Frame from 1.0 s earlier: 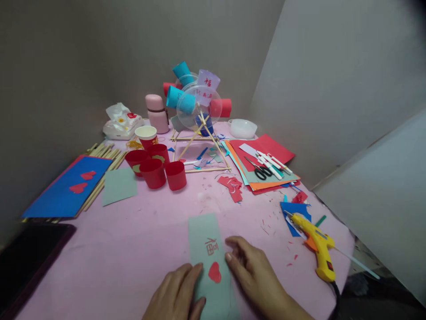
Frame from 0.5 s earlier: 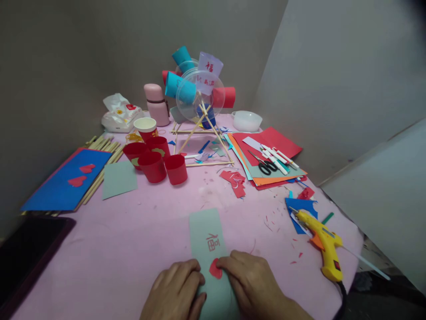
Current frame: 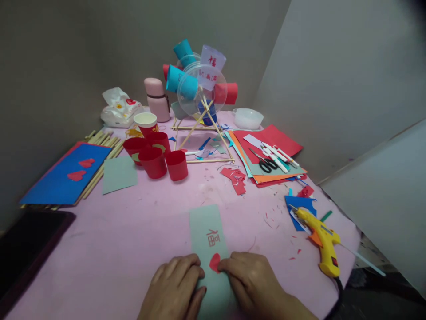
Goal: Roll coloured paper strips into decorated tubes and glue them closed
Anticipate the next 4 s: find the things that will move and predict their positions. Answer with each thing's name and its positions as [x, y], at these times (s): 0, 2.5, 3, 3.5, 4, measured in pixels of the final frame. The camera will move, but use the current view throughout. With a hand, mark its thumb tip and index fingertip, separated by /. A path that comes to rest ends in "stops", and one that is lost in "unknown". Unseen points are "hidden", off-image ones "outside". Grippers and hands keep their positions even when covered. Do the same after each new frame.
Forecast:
small red paper scrap: hidden [212, 273] [222, 253] [223, 251] [215, 275]
right hand: [231, 272]/[217, 274] [233, 271]/[220, 265] [235, 256]/[223, 252] [234, 250]/[221, 248] [234, 280]/[218, 273]

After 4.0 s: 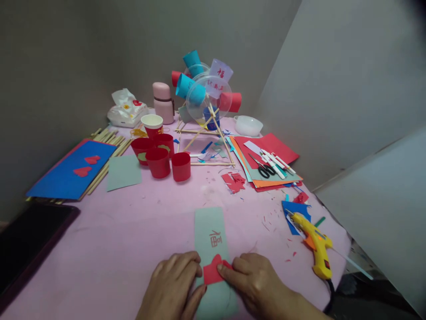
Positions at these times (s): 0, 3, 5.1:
green paper strip with red heart and character: [214, 260] [213, 255] [210, 206]
left hand: [202, 283]/[204, 281] [196, 265]/[197, 239] [191, 209]/[177, 199]
right hand: [234, 278]/[218, 272] [229, 242]/[226, 245] [226, 203]/[218, 214]

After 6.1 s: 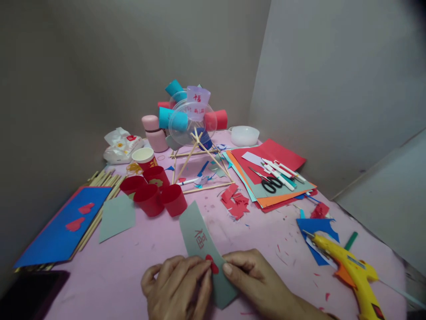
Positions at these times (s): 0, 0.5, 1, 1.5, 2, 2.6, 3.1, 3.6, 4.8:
green paper strip with red heart and character: [207, 254] [209, 247] [202, 250] [204, 263] [207, 258] [206, 261] [204, 262] [203, 259] [228, 266]
right hand: [223, 266]/[213, 291] [229, 250]/[217, 264] [219, 266]/[220, 267] [213, 276]/[218, 278] [219, 268]/[218, 275] [227, 261]/[225, 256] [223, 273]/[216, 276] [229, 259]/[226, 259] [246, 229]/[236, 226]

